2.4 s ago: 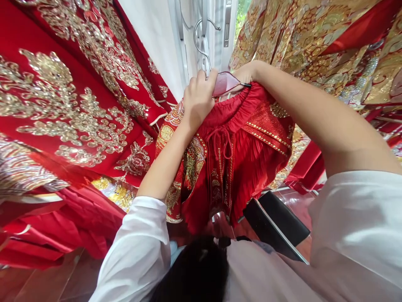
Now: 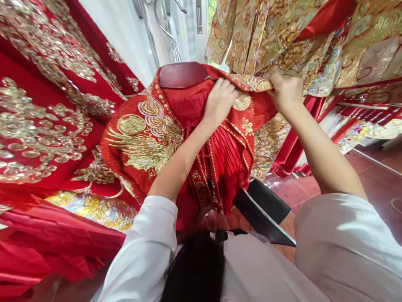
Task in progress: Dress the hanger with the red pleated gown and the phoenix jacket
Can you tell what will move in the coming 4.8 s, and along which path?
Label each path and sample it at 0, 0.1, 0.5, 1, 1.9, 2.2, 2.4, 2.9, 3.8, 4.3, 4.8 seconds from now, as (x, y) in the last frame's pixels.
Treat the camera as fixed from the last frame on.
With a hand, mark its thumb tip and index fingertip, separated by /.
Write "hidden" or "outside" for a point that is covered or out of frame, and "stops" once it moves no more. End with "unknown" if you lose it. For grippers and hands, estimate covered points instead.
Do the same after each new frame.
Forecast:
red jacket with gold phoenix embroidery: (176, 134) (172, 136) (175, 143) (187, 140) (191, 140) (188, 138) (190, 138) (192, 138) (188, 132) (196, 130) (191, 135)
red pleated gown: (217, 155) (212, 157) (195, 166) stops
right hand: (270, 91)/(270, 86) (272, 108)/(267, 93) (220, 161)/(209, 137) unknown

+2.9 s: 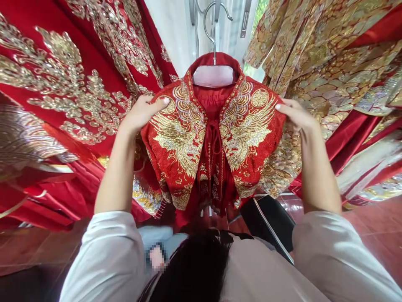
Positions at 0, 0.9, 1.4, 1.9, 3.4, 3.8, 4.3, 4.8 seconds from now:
red jacket with gold phoenix embroidery: (212, 134) (210, 128) (218, 127) (212, 132) (214, 127) (215, 128) stops
left hand: (167, 101)/(164, 109) (179, 172)/(177, 167) (209, 183)/(209, 180) (199, 174)/(199, 172) (192, 201)/(194, 206) (194, 202)/(192, 206) (202, 201)/(199, 201) (210, 197)/(207, 195)
right hand: (275, 106)/(271, 108) (232, 161)/(237, 150) (214, 165)/(208, 162) unknown

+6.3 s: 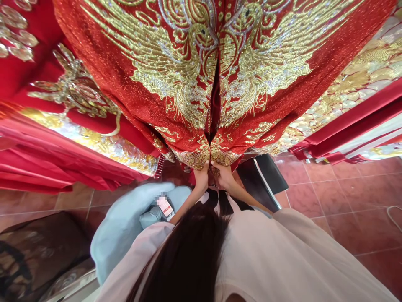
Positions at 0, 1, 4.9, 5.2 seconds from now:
red jacket with gold phoenix embroidery: (217, 71) (217, 72) (215, 80) (230, 55)
left hand: (210, 160)/(205, 158) (208, 162)/(208, 166) (187, 159)/(190, 161) (125, 25)/outside
right hand: (210, 161)/(215, 157) (209, 164)/(210, 166) (227, 167)/(229, 166) (284, 121)/(279, 117)

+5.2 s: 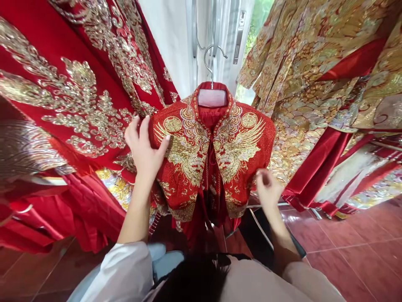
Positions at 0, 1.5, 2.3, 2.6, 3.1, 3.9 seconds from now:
red jacket with gold phoenix embroidery: (210, 151) hidden (271, 237) (262, 236) (252, 233) (252, 233)
red pleated gown: (212, 185) (212, 185) (217, 157) (218, 159) (215, 162) (218, 162)

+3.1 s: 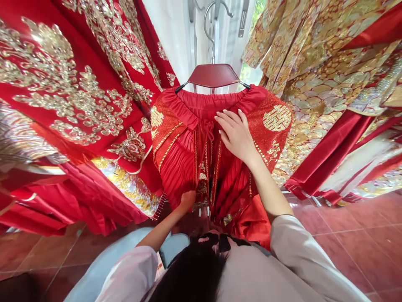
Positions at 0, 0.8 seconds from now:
left hand: (200, 197)/(196, 193) (203, 152)/(206, 150)
right hand: (221, 130)/(210, 119) (251, 213)/(254, 203)

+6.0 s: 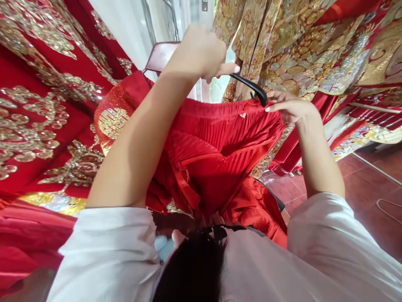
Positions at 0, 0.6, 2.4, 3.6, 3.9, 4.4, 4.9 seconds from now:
red pleated gown: (201, 151) (202, 148) (189, 147) stops
maroon hanger with metal hook: (168, 57) (165, 57) (180, 57) stops
left hand: (234, 70)/(208, 77) (221, 55)/(223, 29) (123, 69)/(134, 96) (134, 59)/(123, 79) (133, 65)/(114, 85) (120, 51)/(102, 82) (134, 65)/(114, 91)
right hand: (262, 107)/(259, 99) (229, 64)/(213, 73) (240, 118)/(244, 99) (230, 64)/(233, 82) (232, 65)/(231, 81) (227, 83)/(226, 77) (244, 91)/(233, 84)

